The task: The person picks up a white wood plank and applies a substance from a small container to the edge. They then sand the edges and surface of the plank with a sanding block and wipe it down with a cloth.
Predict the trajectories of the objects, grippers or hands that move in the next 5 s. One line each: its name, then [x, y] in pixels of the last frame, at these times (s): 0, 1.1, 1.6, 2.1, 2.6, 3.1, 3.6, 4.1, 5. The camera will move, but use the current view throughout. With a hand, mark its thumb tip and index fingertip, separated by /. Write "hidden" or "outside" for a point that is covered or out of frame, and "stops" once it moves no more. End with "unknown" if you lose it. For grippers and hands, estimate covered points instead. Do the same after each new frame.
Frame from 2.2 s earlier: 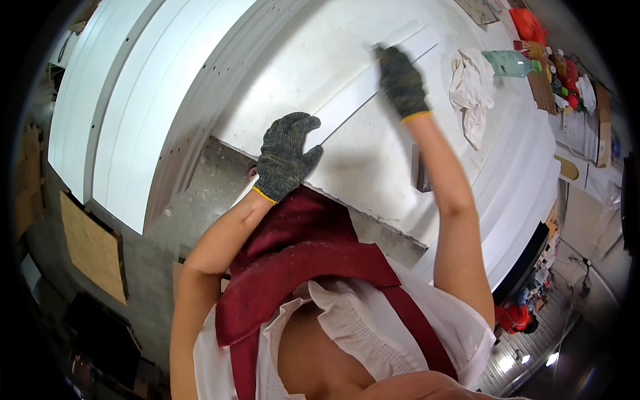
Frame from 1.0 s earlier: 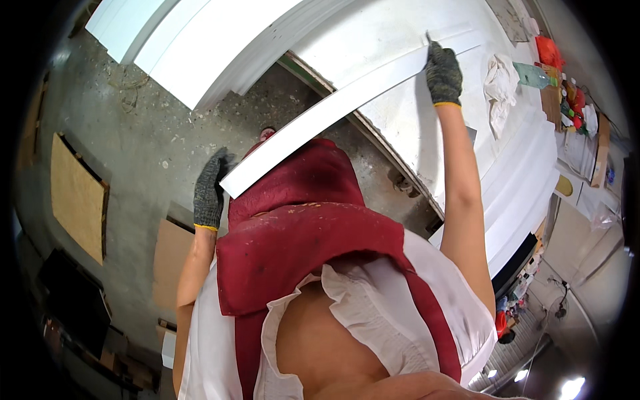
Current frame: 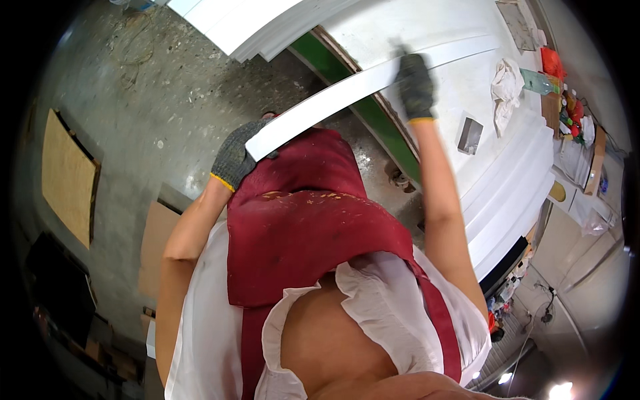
long white wood plank: [365, 83] [378, 81] [394, 76] [391, 73] [390, 75] [388, 73] [383, 75] stops
small metal scraper blade: [400, 48] [379, 55] [332, 86] [286, 123] [287, 126] [332, 96] [427, 54] [363, 74] [339, 88]
left hand: [269, 147]/[273, 127] [279, 123]/[297, 116] [277, 119]/[295, 113] [269, 119]/[287, 116] [280, 126]/[292, 115] [283, 129]/[295, 118] [304, 142]/[300, 123] [300, 143]/[297, 128] [304, 138]/[297, 118]
right hand: [401, 59]/[398, 50] [384, 74]/[384, 65] [332, 105]/[325, 88] [300, 139]/[286, 120] [300, 141]/[289, 124] [332, 117]/[330, 98] [433, 67]/[435, 62] [364, 82]/[365, 73] [337, 100]/[341, 93]

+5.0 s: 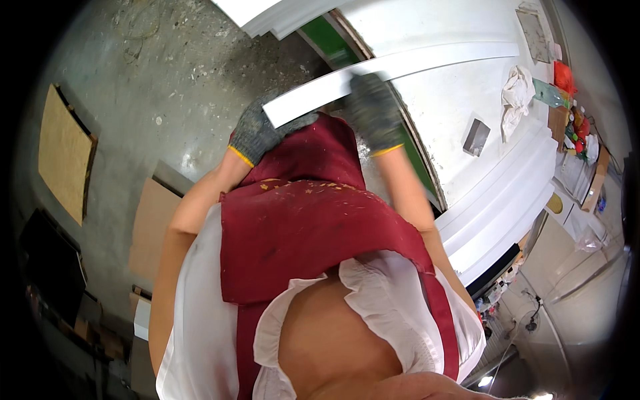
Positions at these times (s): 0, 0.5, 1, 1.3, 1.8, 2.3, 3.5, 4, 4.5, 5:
long white wood plank: [390, 67] [403, 64] [397, 66] [398, 66] [396, 65] [404, 65] [401, 67] [404, 69] [386, 72] [384, 73]
small metal scraper blade: [352, 75] [371, 60] [344, 60] [287, 106] [315, 87] [275, 79] [386, 47] [361, 63] [504, 56] [508, 54]
left hand: [310, 122]/[305, 100] [296, 99]/[312, 89] [295, 90]/[317, 88] [289, 86]/[308, 85] [286, 91]/[310, 85] [312, 101]/[316, 74] [299, 111]/[304, 82] [289, 118]/[301, 84] [239, 150]/[251, 111] [236, 152]/[248, 114]
right hand: [348, 87]/[353, 80] [370, 73]/[370, 67] [342, 86]/[341, 74] [305, 114]/[298, 103] [329, 108]/[327, 94] [291, 103]/[290, 92] [386, 68]/[388, 59] [365, 79]/[364, 67] [503, 65]/[504, 64] [506, 60]/[509, 57]

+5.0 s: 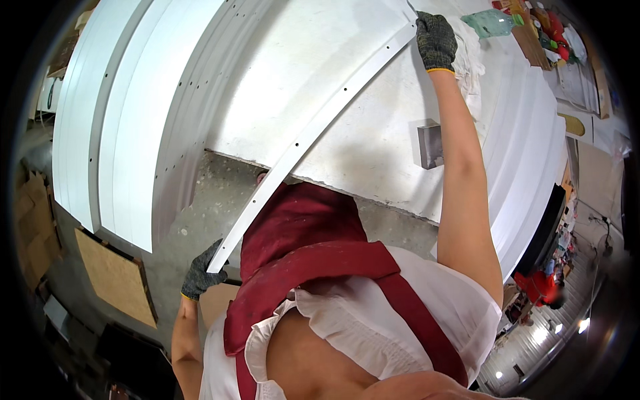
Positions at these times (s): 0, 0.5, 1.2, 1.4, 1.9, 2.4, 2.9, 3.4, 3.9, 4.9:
small metal scraper blade: [414, 12] [354, 67] [380, 22] [293, 142] [409, 21] [391, 33] [422, 17] [424, 18] [362, 56] [344, 63]
left hand: [226, 276]/[222, 242] [225, 275]/[222, 241] [227, 275]/[225, 244] [227, 273]/[227, 246] [225, 256]/[213, 231] [224, 259]/[216, 235] [224, 258]/[216, 234] [224, 263]/[216, 239] [226, 263]/[217, 239] [230, 261]/[221, 237]
right hand: [417, 21]/[418, 14] [364, 73]/[357, 65] [386, 34]/[384, 28] [312, 143]/[295, 131] [418, 35]/[417, 32] [400, 45]/[396, 38] [423, 29]/[424, 27] [426, 32]/[426, 23] [388, 66]/[376, 51] [365, 80]/[347, 64]

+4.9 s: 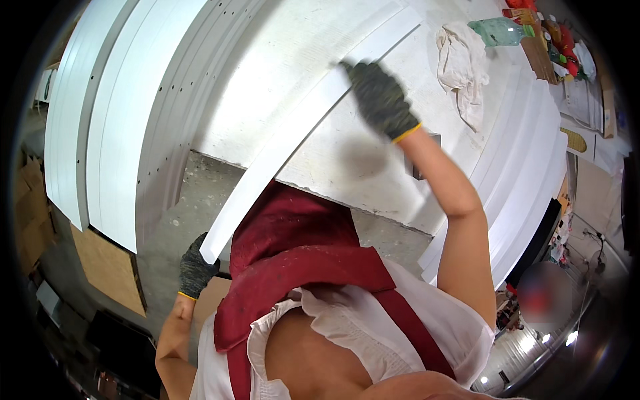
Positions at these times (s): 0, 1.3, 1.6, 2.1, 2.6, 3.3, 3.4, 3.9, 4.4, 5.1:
long white wood plank: [297, 127] [303, 126] [297, 136] [292, 135] [273, 155] [268, 162] [273, 152] [271, 158] [267, 161] [266, 162]
small metal scraper blade: [341, 65] outside [370, 16] [349, 35] [328, 53] [264, 127] [226, 207] [214, 220] [221, 225] [229, 213]
left hand: [215, 259]/[207, 235] [216, 259]/[207, 234] [217, 258]/[208, 232] [226, 242]/[214, 215] [222, 243]/[214, 215] [215, 235]/[222, 214] [219, 233]/[225, 212] [230, 234]/[224, 219] [231, 232]/[228, 214] [235, 229]/[226, 211]
right hand: [362, 84]/[345, 66] [420, 10]/[420, 4] [378, 30]/[374, 22] [347, 58]/[343, 51] [331, 75]/[330, 68] [271, 149]/[268, 139] [241, 206]/[234, 197] [227, 217]/[221, 211] [233, 224]/[226, 218] [242, 221]/[232, 214]

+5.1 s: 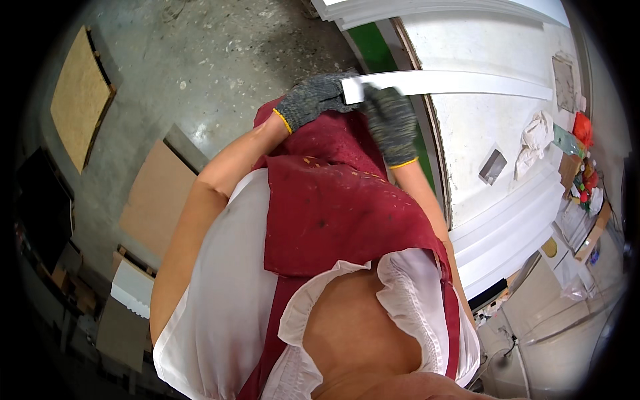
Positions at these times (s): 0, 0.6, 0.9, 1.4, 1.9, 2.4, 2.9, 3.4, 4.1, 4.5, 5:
long white wood plank: [450, 82] [457, 81] [460, 83] [456, 85] [461, 92] [464, 89] [437, 84] [424, 82] [445, 83] [417, 78] [425, 79]
small metal scraper blade: [364, 85] [376, 76] [486, 81] [351, 82] [367, 92] [476, 70] [491, 77] [542, 92] [428, 77] [476, 69] [530, 83]
left hand: [345, 104]/[358, 82] [359, 84]/[370, 81] [362, 92]/[374, 88] [359, 101]/[364, 79] [365, 107]/[373, 85] [370, 109]/[380, 74] [293, 122]/[314, 91] [273, 127]/[295, 97] [327, 120]/[341, 97] [320, 115]/[323, 113] [347, 103]/[346, 85]
right hand: [370, 101]/[367, 88] [394, 95]/[396, 83] [478, 91]/[481, 88] [360, 97]/[363, 84] [375, 102]/[379, 95] [468, 85]/[470, 80] [489, 90]/[491, 87] [540, 97]/[539, 97] [433, 87]/[432, 81] [476, 77]/[476, 70] [529, 90]/[529, 89]

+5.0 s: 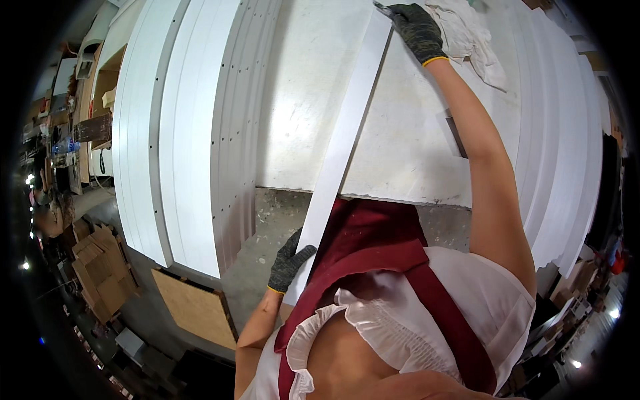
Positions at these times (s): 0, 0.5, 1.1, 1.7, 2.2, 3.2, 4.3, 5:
long white wood plank: [340, 152] [337, 156] [337, 146] [329, 140] [336, 124] [325, 144] stops
small metal scraper blade: [381, 8] [331, 98] [396, 7] [363, 22] outside [296, 225] hidden [325, 117]
left hand: [311, 249]/[305, 230] [314, 249]/[306, 230] [310, 248]/[304, 232] [310, 248]/[317, 238] [308, 240]/[318, 234] [304, 240]/[310, 227] [318, 253]/[321, 242] [318, 250]/[322, 235]
right hand: [391, 14]/[391, 11] [348, 105]/[330, 98] [405, 13]/[404, 11] [372, 33]/[363, 25] [378, 6]/[374, 3] [314, 220]/[302, 216] [349, 1]/outside [339, 119]/[322, 112]

